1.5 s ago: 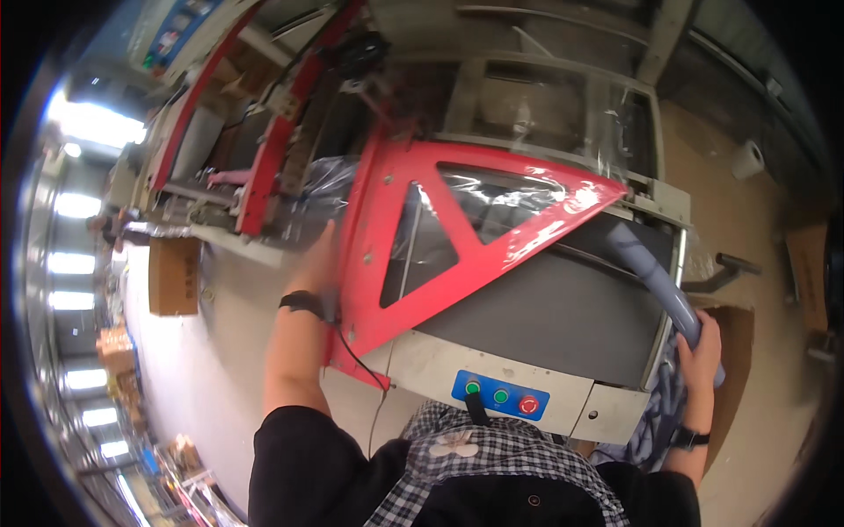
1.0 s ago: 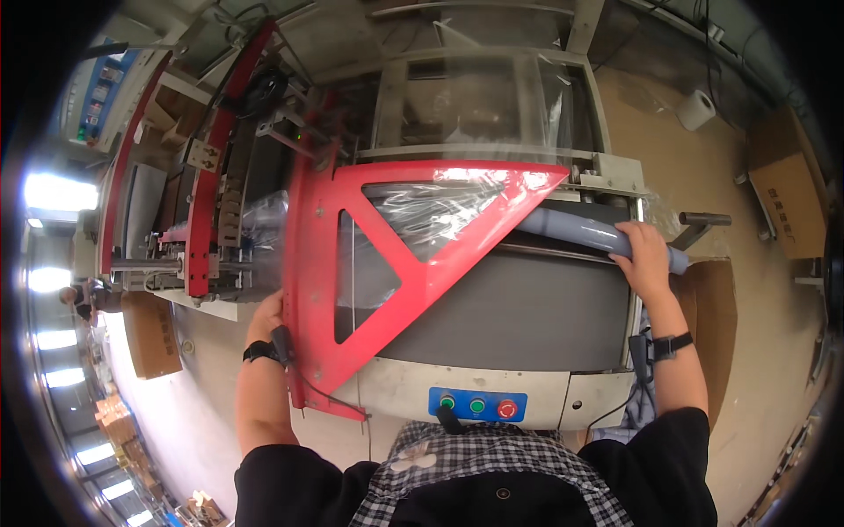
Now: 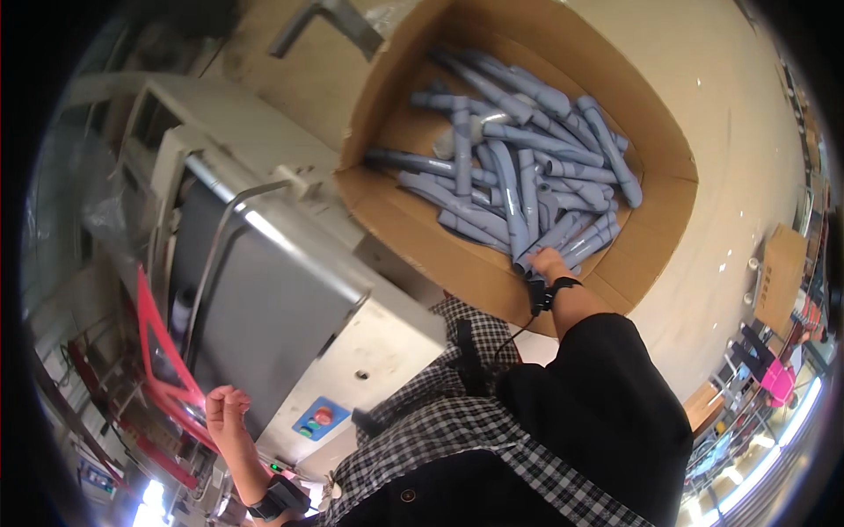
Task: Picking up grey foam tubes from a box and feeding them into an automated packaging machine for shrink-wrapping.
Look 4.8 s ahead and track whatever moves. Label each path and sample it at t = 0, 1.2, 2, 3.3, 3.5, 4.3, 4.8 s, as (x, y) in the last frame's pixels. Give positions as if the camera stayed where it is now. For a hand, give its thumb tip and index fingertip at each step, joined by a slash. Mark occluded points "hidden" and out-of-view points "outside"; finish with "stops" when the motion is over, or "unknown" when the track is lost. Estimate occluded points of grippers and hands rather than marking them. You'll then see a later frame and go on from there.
grey rolled foam tube: (559, 237) (157, 427) (184, 278) (173, 314) stops
grey rolled foam tube: (509, 195) (509, 195) (509, 195) (509, 195) (509, 195) (517, 247) (195, 295)
left hand: (226, 394)/(227, 390) (194, 439)/(162, 355) (219, 410)/(227, 401) (234, 425)/(240, 415) (310, 418)/(316, 400) (445, 356)/(453, 284) (217, 449)/(187, 349)
right hand: (524, 258)/(539, 248) (369, 381)/(273, 308) (271, 203)/(216, 183) (546, 179)/(558, 176) (538, 253)/(552, 249) (533, 297)/(549, 294) (379, 352)/(343, 303)

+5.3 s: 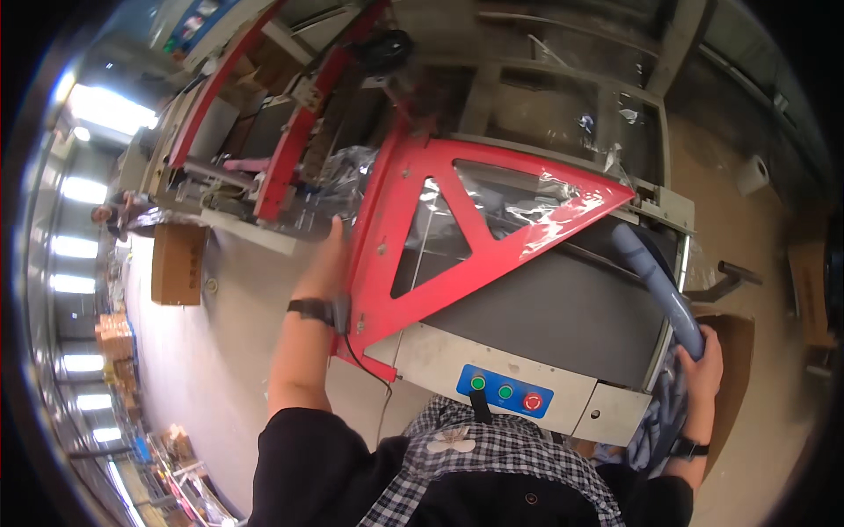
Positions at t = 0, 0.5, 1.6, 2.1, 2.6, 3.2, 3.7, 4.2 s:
grey rolled foam tube: (662, 290) (640, 261) (496, 188) (496, 188) (496, 188) (496, 188) hidden hidden
grey rolled foam tube: (642, 419) (642, 419) (642, 419) (630, 418) (703, 435) (603, 403) (652, 328) (642, 265)
left hand: (342, 225)/(341, 242) (334, 231)/(347, 237) (581, 403)/(580, 390) (611, 442)/(603, 427) (637, 460)/(648, 416) (562, 354)/(573, 348) (360, 216)/(373, 232) (344, 235)/(356, 244)
right hand: (683, 351)/(703, 328) (668, 299)/(680, 271) (599, 445)/(599, 450) (592, 430)/(597, 436) (660, 447)/(657, 435) (658, 408)/(666, 391) (685, 375)/(699, 351) (672, 304)/(684, 279)

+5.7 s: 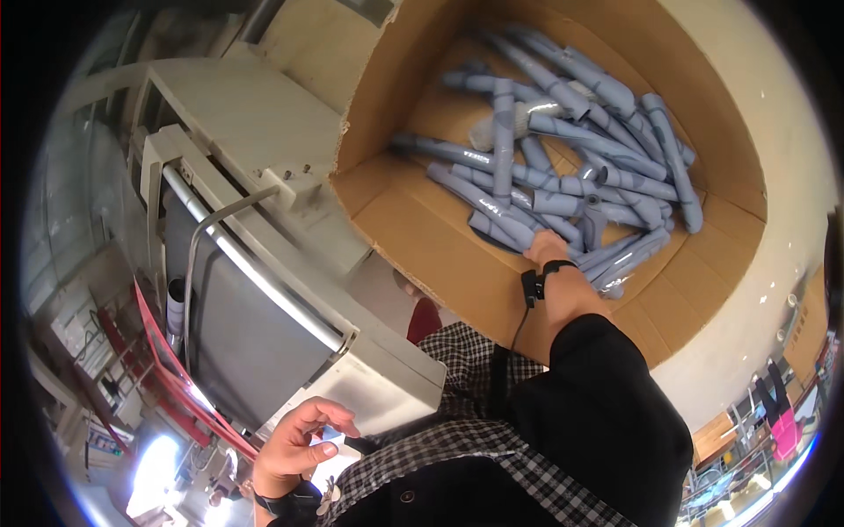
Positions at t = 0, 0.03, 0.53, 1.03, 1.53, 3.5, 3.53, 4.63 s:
grey rolled foam tube: (484, 204) (483, 205) (404, 468) (194, 368) (174, 331) (181, 334) stops
grey rolled foam tube: (502, 140) (502, 140) (502, 140) hidden hidden (509, 144) (507, 143) (277, 394)
left hand: (339, 452)/(346, 419) (340, 452)/(347, 419) (500, 455)/(531, 441) (189, 417)/(169, 376) (219, 392)/(236, 383) (323, 464)/(329, 433) (323, 466)/(329, 435) (224, 445)/(216, 416)
right hand: (522, 249)/(540, 229) (521, 251)/(538, 231) outside/(557, 490) (311, 414)/(267, 372) (263, 313)/(211, 263) (494, 178)/(509, 165) (495, 180)/(508, 165) (310, 388)/(263, 372)

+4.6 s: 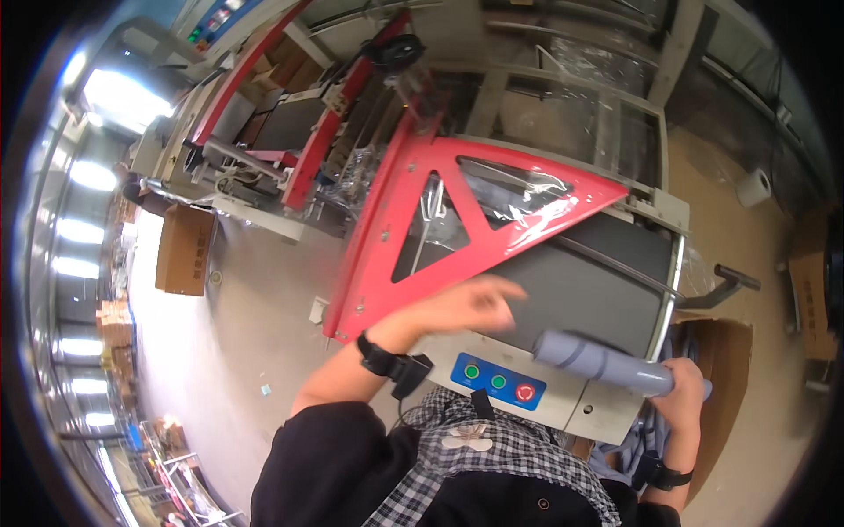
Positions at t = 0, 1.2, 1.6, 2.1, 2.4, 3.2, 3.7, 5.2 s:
grey rolled foam tube: (613, 368) (619, 240) (601, 242) (601, 242) (601, 242) hidden hidden hidden
grey rolled foam tube: hidden hidden hidden hidden hidden (616, 459) (677, 424) (585, 239)
left hand: (507, 316)/(522, 294) (321, 243)/(328, 247) (401, 236)/(397, 228) (550, 314)/(546, 310) (572, 331)/(567, 327) (601, 349)/(603, 346) (669, 442)/(690, 418) (312, 244)/(316, 249)
right hand: (655, 392)/(664, 370) (649, 261)/(661, 243) (633, 409)/(635, 411) (609, 379)/(614, 376) (612, 385)/(617, 381) (633, 466)/(644, 457) (711, 522)/(714, 509) (651, 278)/(660, 251)

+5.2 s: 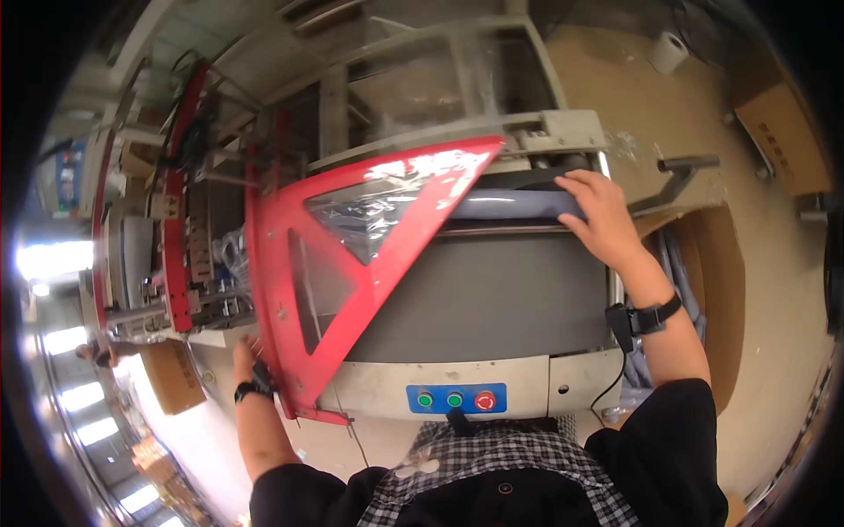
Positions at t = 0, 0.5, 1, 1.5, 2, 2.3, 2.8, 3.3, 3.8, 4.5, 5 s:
grey rolled foam tube: (508, 204) (462, 187) (462, 187) (462, 187) (462, 187) hidden hidden hidden hidden hidden hidden
grey rolled foam tube: hidden (617, 376) (624, 369) (695, 353) (544, 283) (593, 242) (567, 210) (529, 193) (501, 206) stops
grey rolled foam tube: hidden hidden hidden hidden hidden hidden hidden hidden hidden (631, 375) (739, 372)
left hand: (265, 307)/(272, 308) (540, 384)/(534, 365) (594, 405)/(587, 381) (678, 365)/(683, 346) (580, 353)/(577, 299) (279, 287)/(271, 292) (275, 289)/(291, 290) (279, 296)/(294, 296) (372, 296)/(371, 284) (605, 396)/(593, 379) (622, 432)/(642, 403)
right hand: (598, 225)/(598, 190) (610, 386)/(619, 381) (618, 378)/(627, 364) (669, 449)/(691, 449) (596, 359)/(613, 306) (646, 289)/(661, 255) (614, 235)/(616, 198) (561, 208)/(559, 172) (681, 322)/(687, 317) (611, 367)/(618, 354) (753, 446)/(759, 434)

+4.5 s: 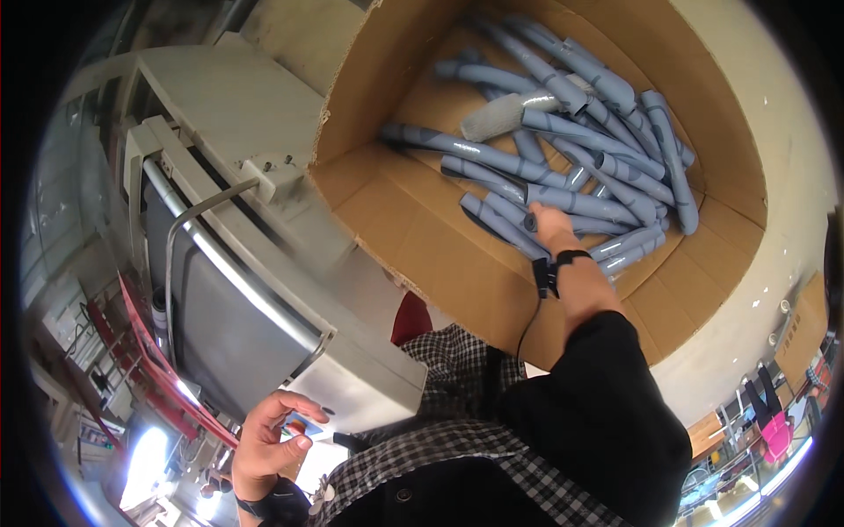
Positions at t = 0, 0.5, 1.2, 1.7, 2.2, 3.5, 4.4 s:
grey rolled foam tube: (574, 224) (593, 437) (143, 435) (116, 394) (118, 353) hidden (151, 387)
grey rolled foam tube: hidden hidden hidden hidden hidden (586, 250) (203, 326)
left hand: (313, 444)/(312, 412) (364, 488)/(391, 434) (187, 435)/(174, 386) (210, 386)/(217, 379) (219, 397)/(226, 389) (283, 382)/(276, 369) (205, 416)/(198, 379)

